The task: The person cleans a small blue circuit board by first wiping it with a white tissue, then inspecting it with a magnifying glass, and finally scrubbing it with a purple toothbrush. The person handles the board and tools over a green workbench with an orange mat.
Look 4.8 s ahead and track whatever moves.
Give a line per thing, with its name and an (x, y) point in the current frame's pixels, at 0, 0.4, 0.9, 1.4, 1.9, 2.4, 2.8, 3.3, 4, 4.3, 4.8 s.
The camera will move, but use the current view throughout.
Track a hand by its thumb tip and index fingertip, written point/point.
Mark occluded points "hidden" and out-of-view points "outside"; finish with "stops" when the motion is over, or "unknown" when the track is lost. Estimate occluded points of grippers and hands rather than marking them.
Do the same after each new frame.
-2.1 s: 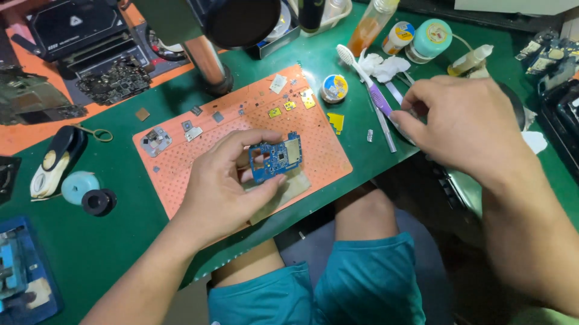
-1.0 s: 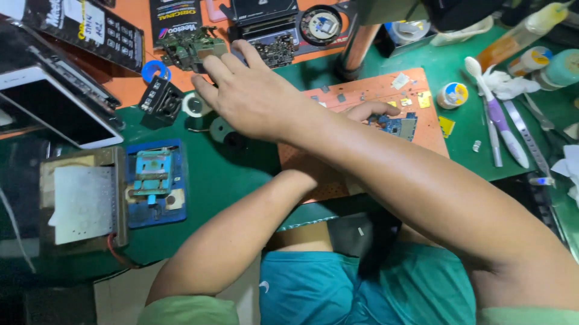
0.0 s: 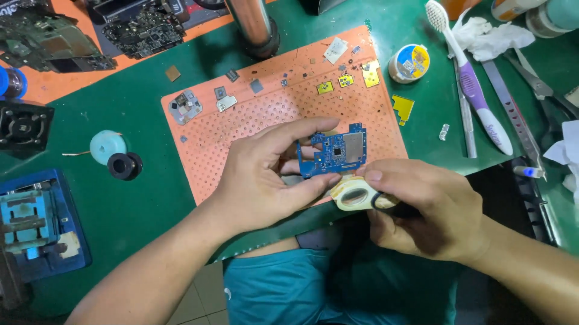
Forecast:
small blue circuit board: (333, 152) (317, 141) (319, 180) (338, 188) (322, 159) (327, 167) (325, 169) stops
black and cream folding magnifier: (373, 197) (377, 195) (381, 196) (393, 181) (403, 164) (378, 198) (382, 211) (393, 207) (393, 207) (396, 207) (388, 216)
left hand: (334, 180)/(332, 125) (328, 184)/(312, 115) (346, 231)/(321, 152) (346, 235)/(337, 153) (332, 191)/(329, 128) (316, 195)/(331, 129) (330, 195)/(329, 131) (327, 194)/(329, 135) (329, 198)/(328, 134) (331, 202)/(326, 132) (332, 203)/(323, 132)
right hand: (370, 215)/(375, 178) (369, 203)/(378, 166) (376, 209)/(382, 164) (381, 201)/(380, 153) (399, 196)/(410, 124) (375, 225)/(380, 170) (387, 234)/(391, 183) (389, 234)/(405, 175) (388, 235)/(404, 175) (389, 237)/(404, 174) (391, 241)/(398, 192)

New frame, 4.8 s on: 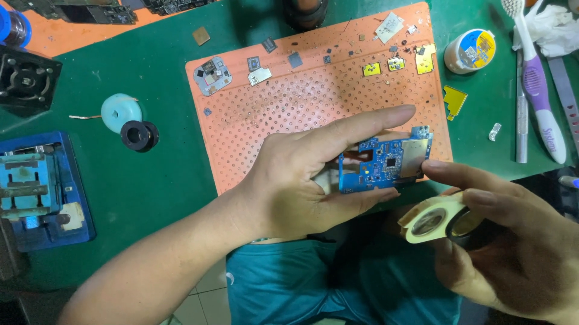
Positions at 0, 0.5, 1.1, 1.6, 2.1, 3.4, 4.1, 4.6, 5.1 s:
black and cream folding magnifier: (449, 218) (457, 213) (457, 217) (458, 218) (457, 219) (449, 222) (443, 224) (451, 226) (433, 225)
left hand: (388, 199)/(399, 116) (384, 194)/(401, 121) (389, 198)/(398, 119) (388, 197)/(395, 118) (389, 196)/(395, 115) (388, 194)/(393, 111) (384, 190)/(392, 109) stops
right hand: (443, 246)/(469, 193) (454, 226)/(441, 170) (444, 249)/(478, 187) (446, 247)/(477, 185) (445, 248)/(478, 187) (439, 248)/(470, 191) (436, 249)/(464, 192) (443, 252)/(466, 196) (430, 252)/(457, 193)

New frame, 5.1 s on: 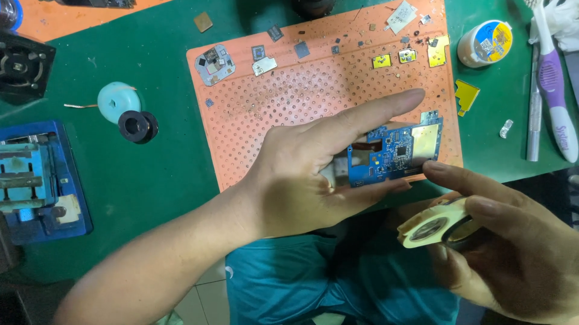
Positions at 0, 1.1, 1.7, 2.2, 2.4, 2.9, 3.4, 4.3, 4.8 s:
small blue circuit board: (395, 151) (396, 151) (398, 142) (403, 147) (402, 146) (405, 148) (392, 128) (377, 148) (373, 163)
black and cream folding magnifier: (445, 225) (441, 222) (542, 168) (508, 167) (500, 164) (484, 168) outside outside outside
left hand: (400, 189)/(407, 101) (403, 194)/(410, 99) (399, 176)/(411, 91) (407, 185)/(415, 84) (407, 189)/(412, 83) (407, 190)/(415, 85) (402, 176)/(410, 85) (392, 184)/(399, 114) (397, 189)/(411, 87)
right hand: (440, 252)/(473, 193) (432, 252)/(448, 182) (546, 212)/outside (500, 202)/outside (493, 197)/(571, 138) (484, 199)/(551, 141) outside outside outside

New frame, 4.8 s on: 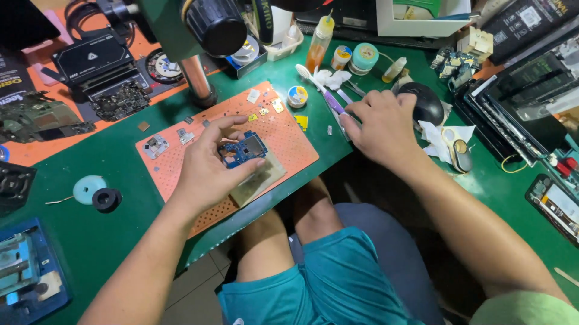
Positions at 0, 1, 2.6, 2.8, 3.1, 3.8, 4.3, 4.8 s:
small blue circuit board: (243, 150) (246, 151) (239, 146) (235, 145) (235, 150) (246, 157) (244, 154) (248, 163)
purple and white toothbrush: (333, 102) (388, 192) hidden hidden hidden (288, 180) (310, 177) (302, 190)
left hand: (260, 159)/(242, 114) (262, 163)/(257, 128) (254, 167)/(240, 121) (242, 171)/(238, 117) (246, 183)/(235, 126) (258, 183)/(237, 143) (238, 178)/(246, 130) (252, 181)/(238, 151)
right hand: (346, 117)/(353, 112) (397, 200)/(384, 193) (319, 56)/(318, 56) (328, 50)/(330, 56) (330, 49)/(332, 57) (296, 210)/(289, 182) (320, 206)/(313, 181) (317, 218)/(311, 190)

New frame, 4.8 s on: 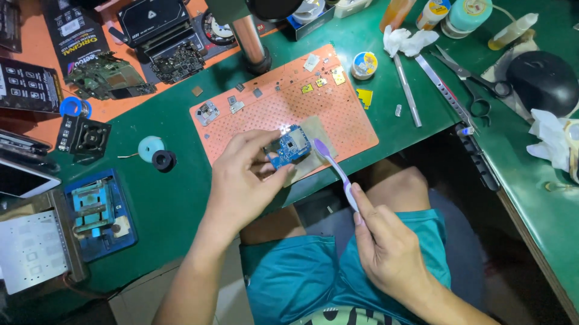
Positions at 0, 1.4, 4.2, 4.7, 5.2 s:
small blue circuit board: (289, 148) (293, 155) (290, 170) (300, 160) (297, 159)
purple and white toothbrush: (346, 182) (321, 185) (351, 190) (323, 179) (325, 179)
left hand: (290, 168)/(279, 134) (303, 175)/(225, 125) (293, 182)/(236, 154) (307, 178)/(236, 137) (305, 176)/(231, 137)
right hand: (357, 219)/(355, 188) (337, 223)/(331, 190) (370, 235)/(356, 191) (342, 219)/(332, 182) (344, 215)/(334, 180)

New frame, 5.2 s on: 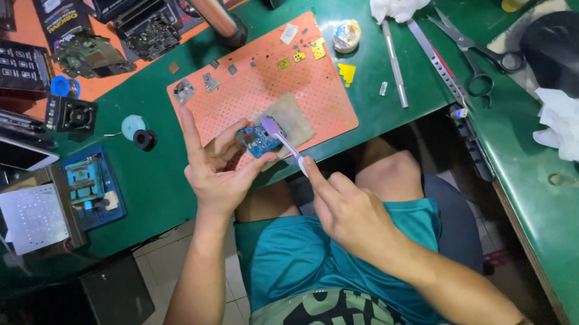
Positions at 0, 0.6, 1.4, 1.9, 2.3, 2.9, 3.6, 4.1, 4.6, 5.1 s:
small blue circuit board: (261, 138) (261, 138) (257, 141) (255, 139) (258, 139) (256, 140) (254, 137) (258, 137) (255, 139) (251, 150)
purple and white toothbrush: (299, 159) (307, 171) (299, 158) (286, 155) (293, 176) (287, 173) (286, 170) (296, 168) (308, 176) hidden
left hand: (274, 155)/(183, 114) (274, 157)/(185, 114) (270, 157)/(182, 113) (271, 158)/(179, 115) (272, 157)/(179, 115) (267, 163)/(170, 115) (268, 160)/(170, 112) (271, 158)/(175, 112) (268, 159)/(171, 114) (239, 145)/(170, 83)
right hand: (319, 197)/(308, 161) (324, 208)/(317, 177) (314, 196)/(307, 162) (305, 194)/(292, 158) (311, 214)/(301, 180) (308, 210)/(296, 177) (306, 206)/(295, 172) (314, 205)/(304, 168) (327, 211)/(317, 177) (378, 1)/(367, 10)

